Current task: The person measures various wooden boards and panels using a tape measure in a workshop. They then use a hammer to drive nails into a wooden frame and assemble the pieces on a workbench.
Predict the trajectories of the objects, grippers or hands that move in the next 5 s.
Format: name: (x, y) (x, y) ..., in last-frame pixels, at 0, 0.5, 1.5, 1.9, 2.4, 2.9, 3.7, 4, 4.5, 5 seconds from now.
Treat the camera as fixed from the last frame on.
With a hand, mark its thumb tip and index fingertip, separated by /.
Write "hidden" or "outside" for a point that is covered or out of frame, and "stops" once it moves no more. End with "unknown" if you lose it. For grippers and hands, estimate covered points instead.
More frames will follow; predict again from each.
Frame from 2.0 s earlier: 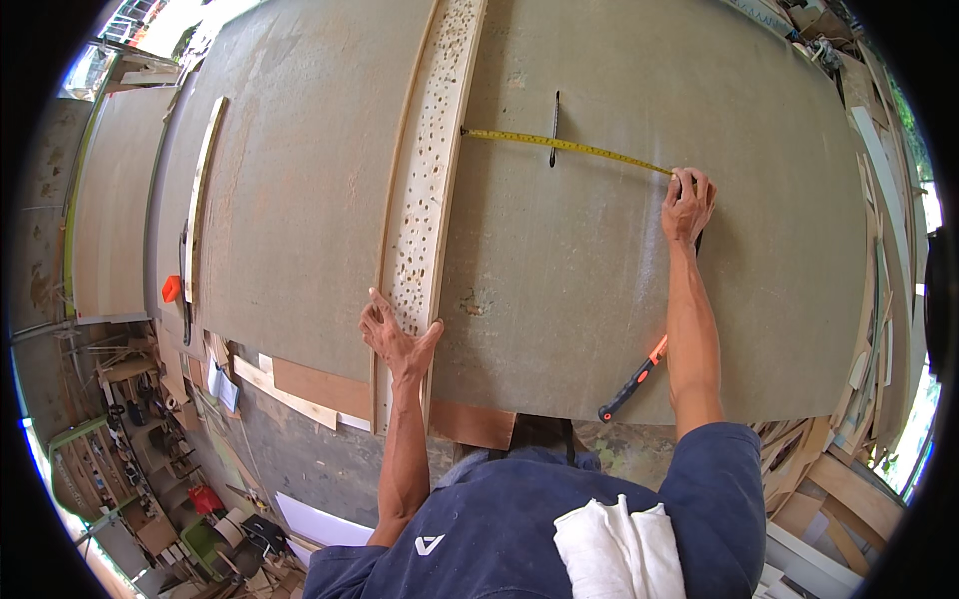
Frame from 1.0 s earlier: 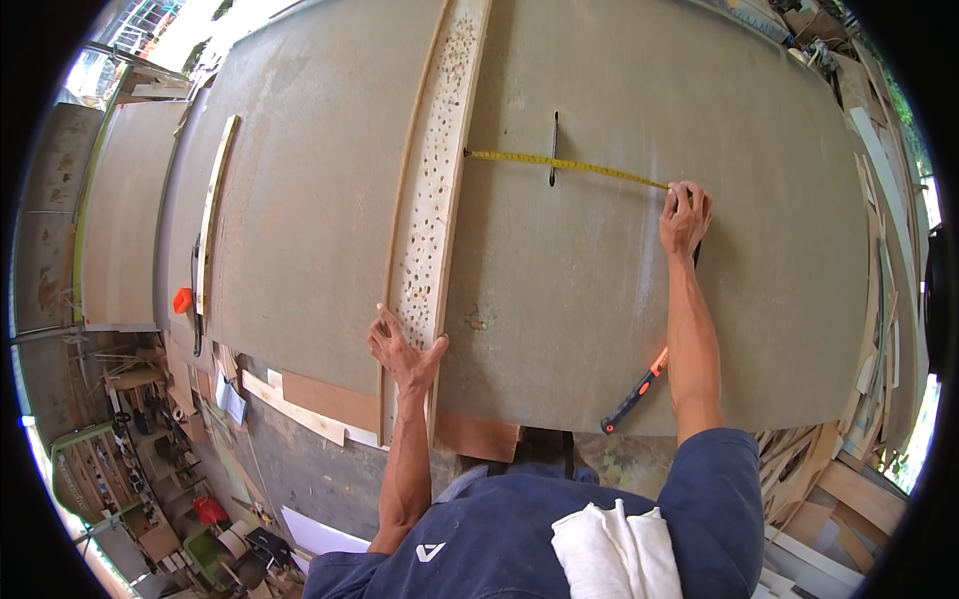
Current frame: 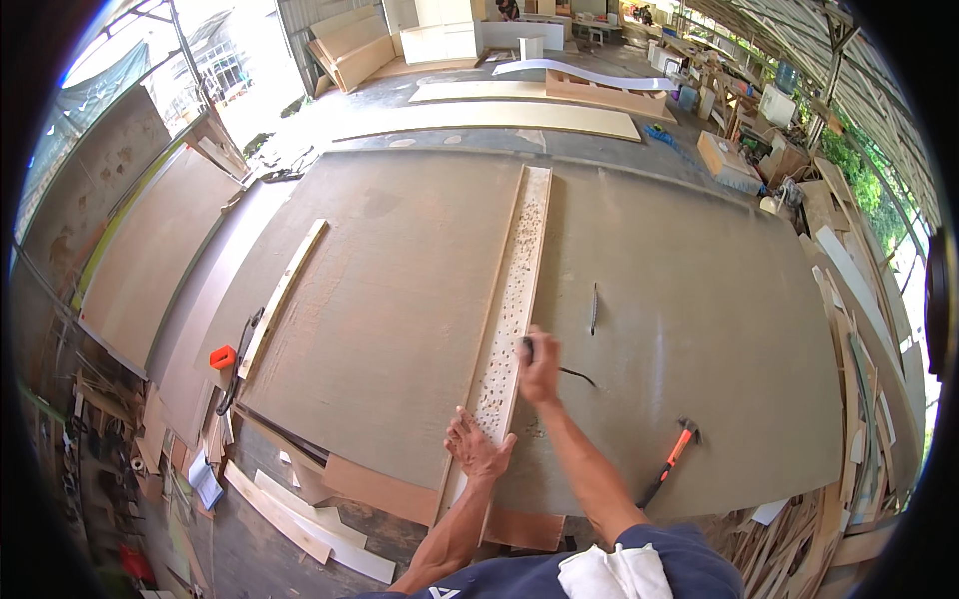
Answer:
black and yellow tape measure: (530, 350) (400, 434) stops
orange and black claw hammer: (673, 458) (673, 458) (540, 390) (526, 373) (534, 362) (535, 320) (535, 247) (522, 251) (527, 260) (545, 473)
left hand: (511, 440)/(458, 411) (517, 437)/(466, 407) (518, 434)/(494, 396) (521, 435)/(497, 396) unknown
right hand: (520, 350)/(528, 338) (413, 446)/(396, 429) (546, 423)/(561, 401) (536, 406)/(547, 381) (541, 402)/(553, 377) (539, 348)/(550, 331) (530, 274)/(543, 250) (526, 276)/(535, 254) (538, 286)/(545, 266) (539, 502)/(556, 480)

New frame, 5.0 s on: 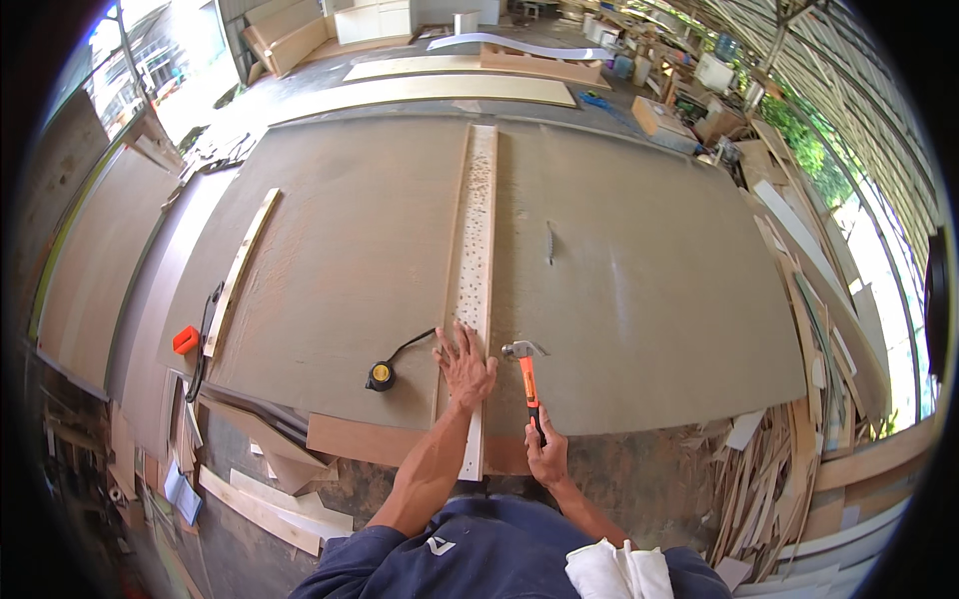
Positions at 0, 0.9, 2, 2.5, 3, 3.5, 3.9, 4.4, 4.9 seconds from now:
orange and black claw hammer: (530, 389) (496, 405) (490, 321) (479, 329) (467, 325) (393, 324) stops
left hand: (492, 361)/(466, 328) (458, 428)/(422, 404) (465, 427)/(430, 402) (464, 425)/(430, 400) (463, 424)/(429, 399) (464, 427)/(433, 404) (427, 431)/(423, 432) (527, 544)/(518, 549) (584, 579)/(580, 581)
right hand: (529, 425)/(540, 402) (512, 440)/(516, 413) (493, 358)/(500, 330) (489, 357)/(492, 328) (478, 359)/(479, 332) (440, 356)/(438, 336) (709, 395)/(719, 394) (766, 386)/(754, 401) (756, 373)/(751, 379)

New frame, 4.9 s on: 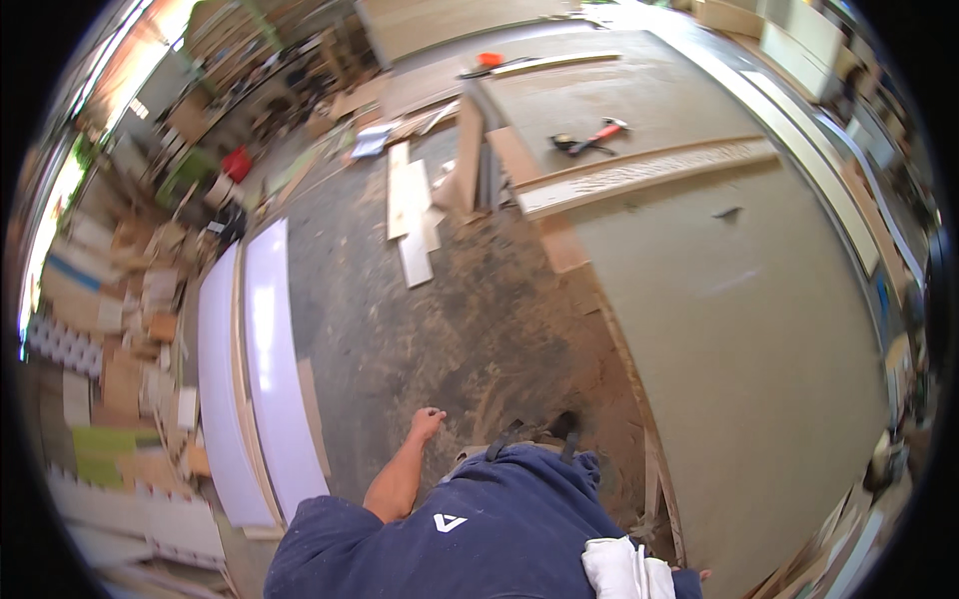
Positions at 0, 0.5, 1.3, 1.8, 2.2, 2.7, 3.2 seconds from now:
long glossy white laminate sheet: (279, 367) (279, 367) (279, 367) (279, 367) (279, 367) (306, 473) (243, 452)
left hand: (445, 414)/(442, 415) (426, 498)/(423, 496) (354, 565)/(361, 564) (315, 551)/(322, 551) (332, 522)/(338, 526) (328, 523)/(334, 524) (280, 532)/(285, 530)
right hand: (718, 533)/(707, 538) (651, 485)/(647, 488) (367, 470)/(373, 473) (337, 548)/(343, 551) (351, 560)/(355, 563) (345, 561)/(349, 561) (330, 517)/(336, 523)

